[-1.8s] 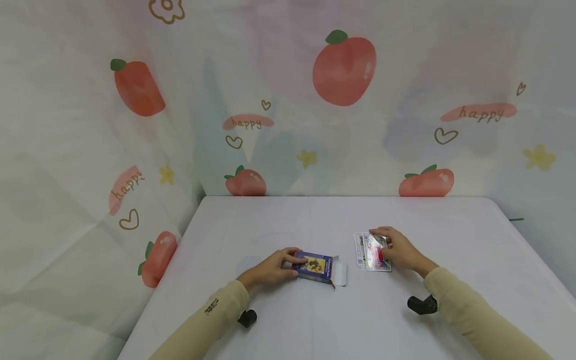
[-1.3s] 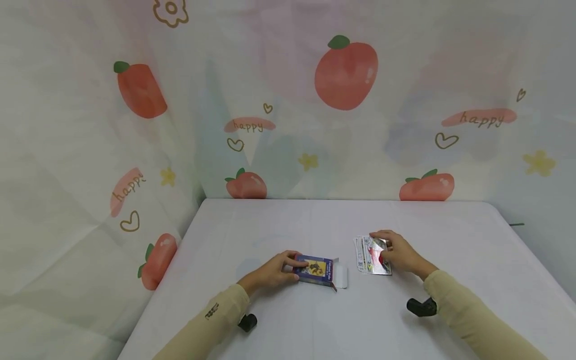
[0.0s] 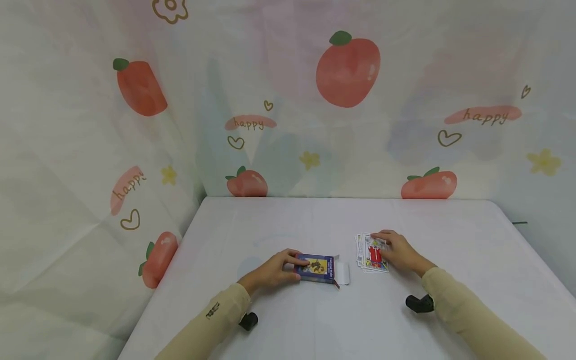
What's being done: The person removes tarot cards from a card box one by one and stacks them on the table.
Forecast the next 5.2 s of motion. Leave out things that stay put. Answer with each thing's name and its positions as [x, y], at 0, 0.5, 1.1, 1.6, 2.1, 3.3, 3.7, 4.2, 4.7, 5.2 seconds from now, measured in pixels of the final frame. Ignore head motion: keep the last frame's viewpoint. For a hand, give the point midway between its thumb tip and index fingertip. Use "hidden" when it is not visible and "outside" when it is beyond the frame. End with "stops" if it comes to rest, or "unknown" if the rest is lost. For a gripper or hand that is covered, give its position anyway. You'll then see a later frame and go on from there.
right hand: [384, 244] [384, 244] [384, 238] [373, 243] [362, 251] [348, 268] [346, 268] [343, 268] stops

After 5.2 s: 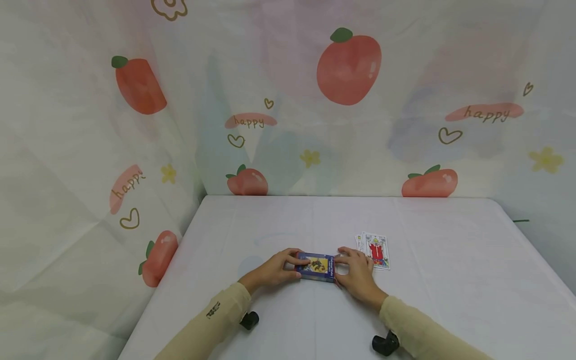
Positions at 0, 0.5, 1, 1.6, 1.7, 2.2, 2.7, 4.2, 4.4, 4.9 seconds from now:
right hand: [342, 267] [345, 268] [345, 268] [345, 266] [345, 267] [347, 269] [347, 268] [352, 268] [353, 269] [357, 269]

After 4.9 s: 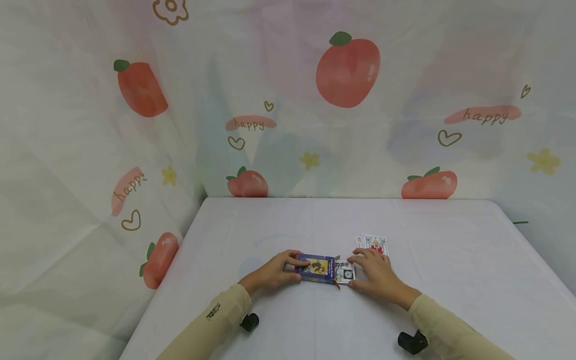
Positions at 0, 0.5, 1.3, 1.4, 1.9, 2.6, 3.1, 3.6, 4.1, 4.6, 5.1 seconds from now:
tarot card with knight on white horse and black flag: [344, 271] [347, 271] [352, 270] [354, 269] [363, 269] [372, 267] [379, 264] [382, 262] [385, 259] [390, 261] [389, 257]
right hand: [357, 270] [362, 270] [371, 270] [373, 270] [386, 265] [392, 254] [396, 246] [398, 243] stops

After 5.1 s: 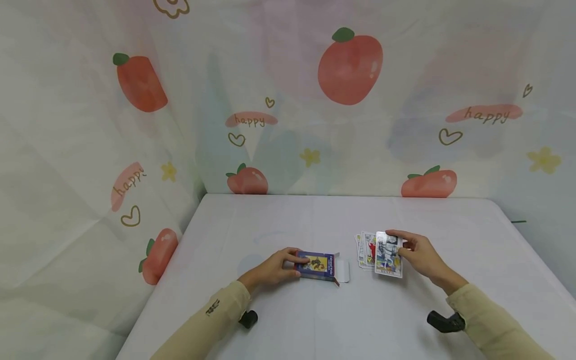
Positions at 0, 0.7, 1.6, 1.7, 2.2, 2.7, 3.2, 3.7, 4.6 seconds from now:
tarot card with knight on white horse and black flag: [389, 255] [383, 252] [378, 251] stops
right hand: [400, 240] [393, 238] [390, 241] [390, 241] [389, 241] [388, 242] [384, 239] [376, 244] [350, 266]

